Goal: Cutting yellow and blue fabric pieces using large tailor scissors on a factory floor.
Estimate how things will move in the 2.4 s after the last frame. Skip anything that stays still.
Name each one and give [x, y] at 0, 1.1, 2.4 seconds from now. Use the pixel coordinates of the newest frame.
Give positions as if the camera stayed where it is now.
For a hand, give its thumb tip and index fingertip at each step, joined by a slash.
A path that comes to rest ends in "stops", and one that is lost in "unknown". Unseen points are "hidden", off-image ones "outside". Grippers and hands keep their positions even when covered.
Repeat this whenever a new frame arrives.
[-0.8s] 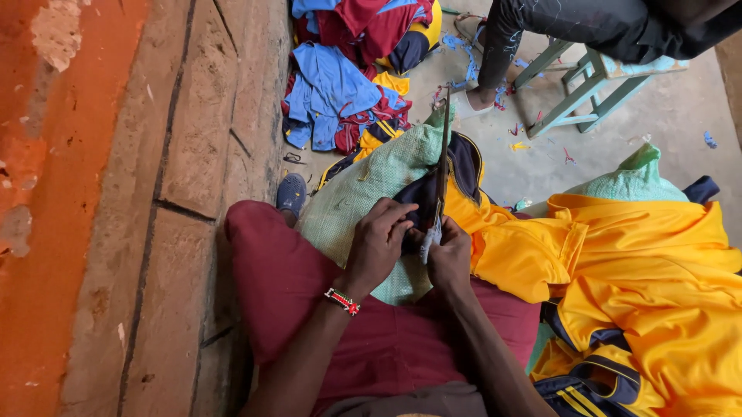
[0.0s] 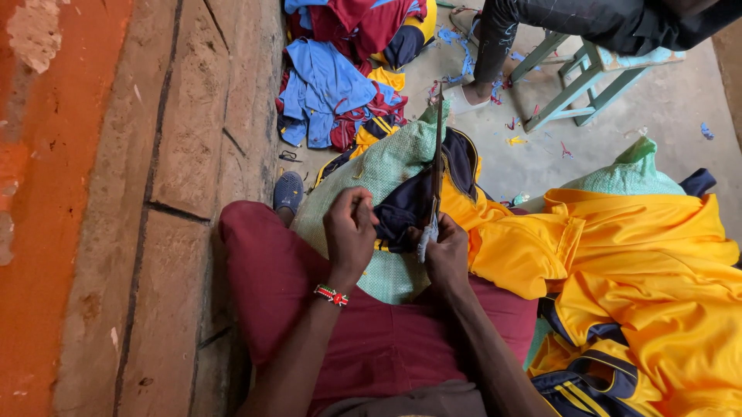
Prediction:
large tailor scissors: [436, 183] [431, 181] [449, 277]
yellow and navy garment: [487, 232] [484, 230] [464, 213]
left hand: [364, 200]/[373, 196] [401, 213]/[405, 217] [387, 223]/[363, 168]
right hand: [409, 228]/[423, 230] [402, 232]/[419, 228] [433, 339]/[463, 328]

